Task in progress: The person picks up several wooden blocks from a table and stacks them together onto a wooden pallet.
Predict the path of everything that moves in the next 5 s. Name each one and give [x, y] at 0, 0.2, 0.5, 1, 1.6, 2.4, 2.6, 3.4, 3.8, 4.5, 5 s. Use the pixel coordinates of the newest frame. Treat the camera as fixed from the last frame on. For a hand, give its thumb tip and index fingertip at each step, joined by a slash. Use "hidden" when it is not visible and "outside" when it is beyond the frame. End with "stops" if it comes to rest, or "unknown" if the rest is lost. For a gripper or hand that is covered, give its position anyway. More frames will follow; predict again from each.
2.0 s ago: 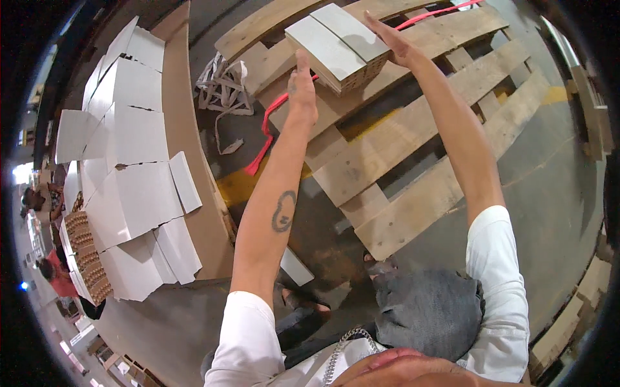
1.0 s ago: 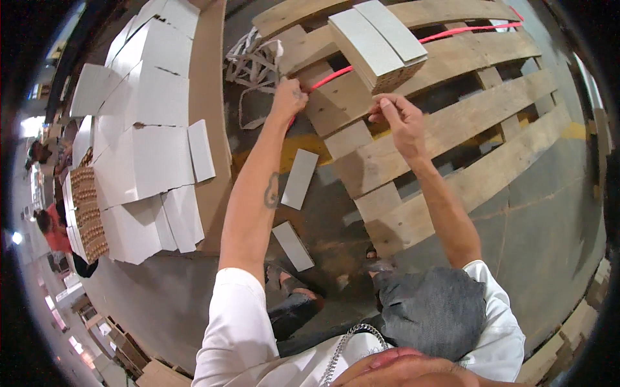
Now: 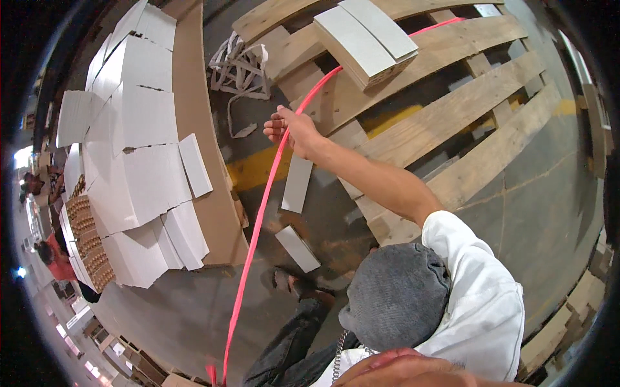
pink plastic strap: [276, 163] [292, 179] [266, 163] [238, 235] [292, 299] [338, 164] [344, 224] [447, 73] [429, 105] [391, 120] [366, 135]
left hand: [224, 375]/[219, 374] [238, 380]/[234, 379] [230, 380]/[230, 376] [196, 342]/[198, 329] [181, 345]/[184, 338] [103, 331]/[93, 305] unknown
right hand: [278, 106]/[272, 118] [292, 100]/[282, 114] [254, 101]/[245, 121] [183, 375]/[185, 357] [385, 192]/[384, 220] [443, 144]/[440, 132] [443, 158]/[448, 154] [562, 62]/[560, 62] [456, 129]/[454, 127] [435, 104]/[433, 90] [441, 52]/[429, 44]

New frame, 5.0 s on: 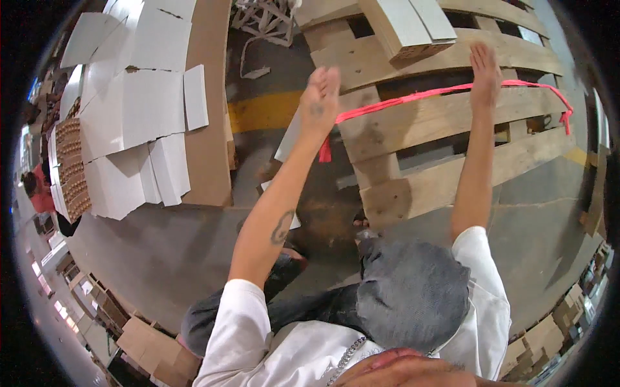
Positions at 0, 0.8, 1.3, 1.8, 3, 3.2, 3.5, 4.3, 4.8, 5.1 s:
double stack of white wooden blocks: [409, 26] [439, 48] [445, 80] [447, 81] [448, 85] [435, 83] stops
white wooden block: [288, 140] [288, 140] [288, 140] [288, 140] [288, 140] [288, 140] [294, 128] [280, 188] [272, 162] [274, 167]
white wooden block: [281, 203] [281, 203] [281, 203] [281, 203] [281, 203] [281, 203] [281, 203] [277, 193] [281, 163] [280, 162]
left hand: [333, 74]/[328, 74] [425, 36]/[408, 40] [441, 70]/[426, 80] [434, 67]/[415, 78] [454, 31]/[455, 46] [421, 13]/[422, 28] [299, 134]/[286, 128] [299, 204]/[270, 202] [301, 192]/[284, 164] [295, 169]/[282, 152]
right hand: [482, 52]/[473, 41] [453, 31]/[442, 35] [466, 60]/[457, 71] [463, 65]/[455, 74] [472, 133]/[478, 120] [472, 143]/[478, 129] [383, 174]/[376, 158] [342, 161]/[337, 152] [293, 186]/[279, 153] [295, 168]/[270, 153]

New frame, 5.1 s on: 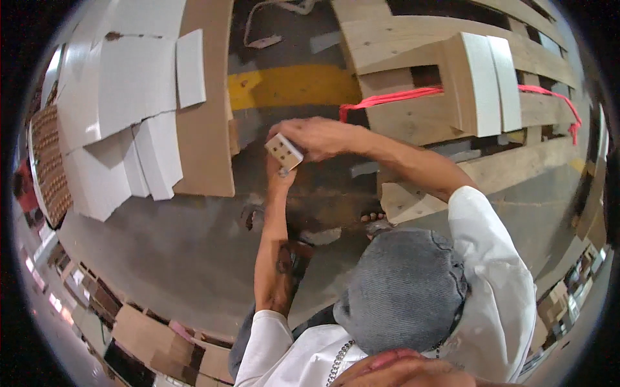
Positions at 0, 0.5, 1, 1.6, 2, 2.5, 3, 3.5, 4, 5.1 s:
white wooden block: [281, 155] [290, 141] [318, 170] [307, 195] [318, 158] [500, 123] [500, 94] [494, 88] [494, 88] hidden
white wooden block: [289, 149] [300, 137] [327, 173] [320, 195] [328, 155] [503, 125] [488, 94] [483, 88] hidden hidden
left hand: [301, 155]/[287, 136] [314, 173]/[302, 150] [324, 195]/[292, 185] [284, 198]/[310, 207] [335, 200]/[310, 192] [374, 201]/[369, 174] [394, 191]/[393, 167] [412, 142]/[402, 141] [465, 56]/[455, 51] [206, 385]/outside
right hand: [306, 157]/[278, 138] [305, 166]/[295, 132] [322, 159]/[314, 169] [313, 183]/[301, 189] [320, 187]/[338, 134] [479, 142]/[516, 94] [487, 86]/[511, 51] [512, 68]/[537, 54] [514, 63]/[491, 58] [292, 169]/[270, 137]

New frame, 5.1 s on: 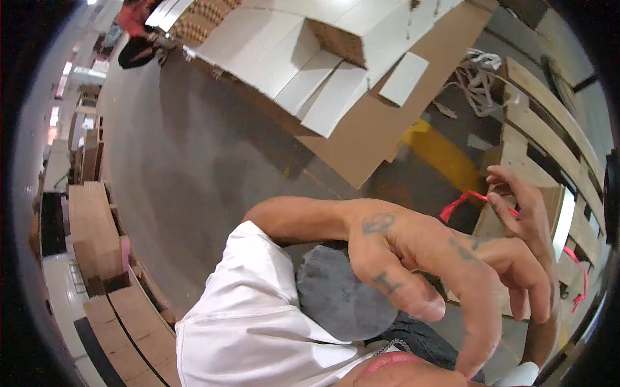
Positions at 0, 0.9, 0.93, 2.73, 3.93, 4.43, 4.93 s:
small stack of white wooden blocks: [308, 85] [300, 86] [300, 85] [319, 141] [440, 236] [422, 304] [400, 320]
small stack of white wooden blocks: [334, 99] [330, 101] [331, 99] [346, 152] [447, 252] [424, 326] [404, 336]
left hand: [427, 324]/[455, 373] [270, 115]/[287, 114] [269, 113]/[289, 114] [291, 145]/[310, 145] [422, 219]/[415, 231] [424, 300]/[403, 310] [407, 311]/[386, 320]
right hand: [494, 193]/[493, 168] [341, 89]/[358, 96] [340, 88]/[358, 93] [344, 153]/[363, 148] [443, 242]/[424, 242] [425, 319]/[406, 317] [412, 322]/[395, 319]

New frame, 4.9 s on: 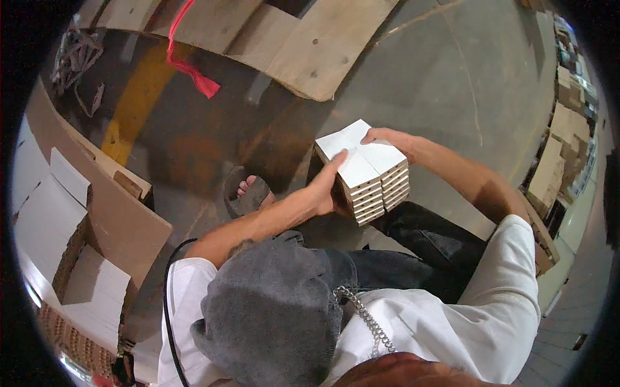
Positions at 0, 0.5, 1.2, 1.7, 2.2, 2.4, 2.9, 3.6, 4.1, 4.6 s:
small stack of white wooden blocks: [351, 176] [350, 178] [387, 138] [487, 17] [445, 64] [434, 61] [416, 80] [420, 94] [413, 100] [399, 120]
small stack of white wooden blocks: [381, 164] [382, 166] [429, 144] [451, 90] [465, 84] [466, 85] [438, 90] [431, 103] [433, 106] [436, 128]
left hand: [346, 152]/[358, 169] [344, 153]/[354, 169] [404, 137]/[383, 127] [512, 36]/[474, 21] [440, 99]/[435, 35] [430, 100]/[424, 34] [401, 95]/[416, 45] [410, 108]/[431, 66] [405, 112]/[423, 79] [391, 129]/[401, 97]
right hand: [367, 140]/[361, 154] [365, 145]/[361, 160] [434, 130]/[411, 126] [469, 99]/[457, 73] [452, 105]/[480, 72] [451, 111]/[480, 69] [427, 116]/[448, 67] [419, 123]/[435, 79] [422, 125]/[438, 80] [435, 154]/[441, 107]

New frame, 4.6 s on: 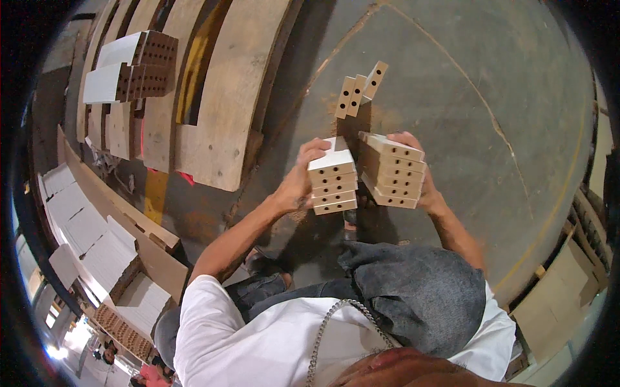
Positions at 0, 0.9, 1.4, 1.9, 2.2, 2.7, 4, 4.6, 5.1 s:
small stack of white wooden blocks: [332, 178] [362, 167] [361, 161] [198, 183] [168, 216] [124, 179] [137, 108] [141, 120] [141, 120]
small stack of white wooden blocks: [392, 171] [437, 163] [437, 173] [257, 69] [118, 25] outside outside [80, 130] [100, 115]
left hand: [329, 188]/[323, 154] [344, 192]/[354, 148] [353, 184]/[345, 145] [185, 253]/[175, 182] [140, 262]/[149, 217] [102, 191]/[125, 180] [112, 116]/[133, 105] [60, 162]/[88, 129] [83, 126]/[102, 110]
right hand: [394, 205]/[398, 139] [423, 187]/[464, 156] [426, 186]/[460, 162] [242, 91]/[253, 23] [93, 47]/[131, 8] outside outside [68, 130]/[89, 118] [93, 19]/[107, 12]

